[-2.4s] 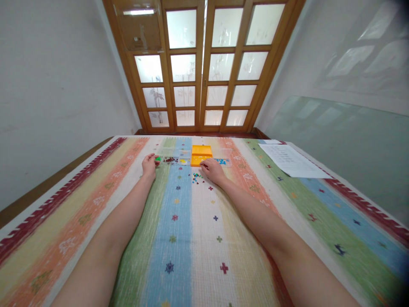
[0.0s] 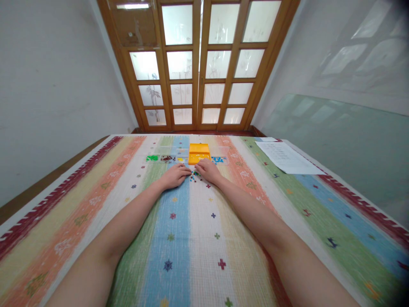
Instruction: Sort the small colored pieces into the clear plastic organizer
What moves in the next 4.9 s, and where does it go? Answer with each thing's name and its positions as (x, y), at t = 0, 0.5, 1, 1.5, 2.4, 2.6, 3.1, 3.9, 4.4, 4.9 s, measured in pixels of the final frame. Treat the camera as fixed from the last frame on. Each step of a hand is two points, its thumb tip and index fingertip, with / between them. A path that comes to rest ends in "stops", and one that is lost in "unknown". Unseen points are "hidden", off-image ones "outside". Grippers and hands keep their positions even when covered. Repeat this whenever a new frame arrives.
left hand: (186, 176)/(194, 176) (170, 164)/(176, 159) (167, 163)/(173, 157) (171, 164)/(175, 158) (182, 171)/(187, 168) (186, 175)/(192, 173) (190, 180)/(193, 180) (188, 179)/(190, 179) (188, 175)/(189, 175) (169, 160)/(170, 157)
right hand: (195, 166)/(198, 171) (196, 166)/(197, 171) (195, 169)/(195, 171) (192, 181)/(191, 181) (212, 157)/(212, 158) (219, 154)/(218, 156) (209, 159)/(208, 160) (207, 161)/(206, 162) stops

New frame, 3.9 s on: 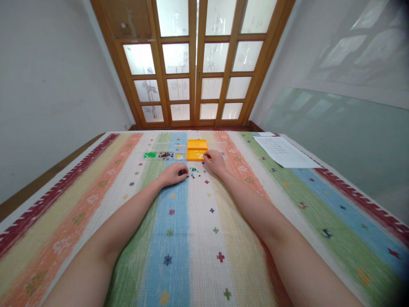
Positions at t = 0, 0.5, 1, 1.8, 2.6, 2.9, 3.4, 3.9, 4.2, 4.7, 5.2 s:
left hand: (186, 176)/(188, 175) (186, 171)/(188, 171) (167, 157)/(168, 153) (199, 186)/(206, 179) (191, 175)/(195, 171) (189, 173)/(193, 171) (185, 173)/(192, 172) (184, 172)/(187, 171) (185, 172)/(185, 172) (172, 159)/(173, 159) (160, 155)/(161, 155)

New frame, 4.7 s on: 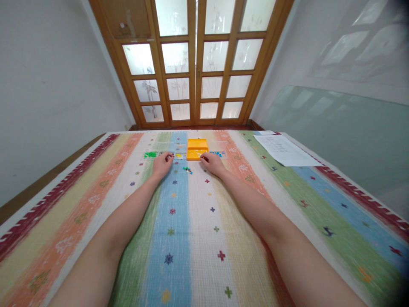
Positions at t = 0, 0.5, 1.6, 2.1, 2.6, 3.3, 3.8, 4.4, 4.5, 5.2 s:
left hand: (173, 158)/(173, 158) (161, 155)/(161, 155) (185, 171)/(188, 170) (185, 171)/(187, 171) (174, 161)/(175, 160) (166, 156)/(168, 151) (187, 170)/(191, 169) (188, 173)/(191, 174) (188, 172)/(190, 172) (172, 158)/(175, 157)

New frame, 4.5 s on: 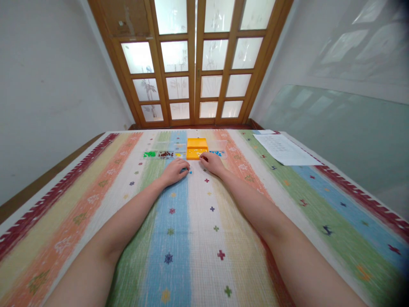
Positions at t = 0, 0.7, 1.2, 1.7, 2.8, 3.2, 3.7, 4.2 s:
left hand: (187, 171)/(190, 172) (171, 158)/(174, 156) (167, 158)/(170, 153) (188, 172)/(190, 172) (177, 161)/(178, 160) (165, 154)/(166, 152) (168, 156)/(170, 153) (173, 160)/(176, 157)
right hand: (202, 159)/(200, 160) (202, 159)/(200, 160) (202, 159)/(200, 160) (202, 159)/(200, 160) (202, 159)/(200, 160) (201, 159)/(200, 161) (186, 172)/(185, 170) (186, 172)/(186, 172)

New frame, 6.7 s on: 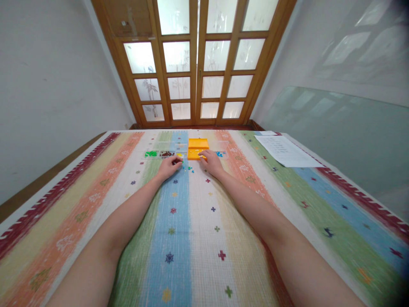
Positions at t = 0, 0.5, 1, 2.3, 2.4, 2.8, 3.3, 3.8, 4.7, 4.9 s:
left hand: (182, 163)/(182, 163) (158, 153)/(159, 150) (153, 153)/(153, 147) (171, 160)/(175, 159) stops
right hand: (202, 158)/(198, 156) (195, 166)/(192, 166) (193, 168)/(192, 169) (188, 171)/(183, 170) (188, 171)/(182, 170) (188, 173)/(182, 173) (189, 172)/(182, 171) (204, 155)/(198, 152) (187, 175)/(185, 176) (187, 172)/(185, 173)

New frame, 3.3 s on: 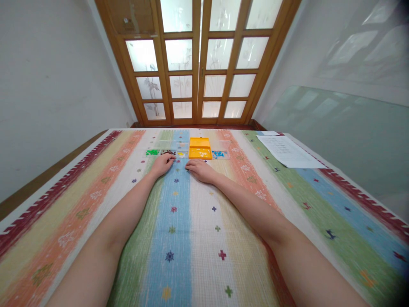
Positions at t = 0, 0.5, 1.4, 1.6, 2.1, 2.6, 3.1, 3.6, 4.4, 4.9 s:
small green bead: hidden hidden hidden hidden hidden (188, 167) (175, 157) (154, 150) hidden hidden
left hand: (173, 160)/(176, 159) (173, 160)/(177, 160) (174, 161)/(177, 159) (174, 161)/(177, 160) (186, 169)/(191, 167) (186, 170)/(189, 170) (176, 160)/(177, 160) (154, 150)/(155, 150) (167, 154)/(170, 153) (190, 171)/(194, 169)
right hand: (189, 171)/(183, 170) (205, 155)/(199, 151) (188, 174)/(186, 175) (188, 171)/(186, 172) (204, 156)/(202, 151) (199, 161)/(197, 161) (189, 173)/(187, 174) (189, 173)/(186, 174) (205, 155)/(201, 155) (214, 150)/(212, 151)

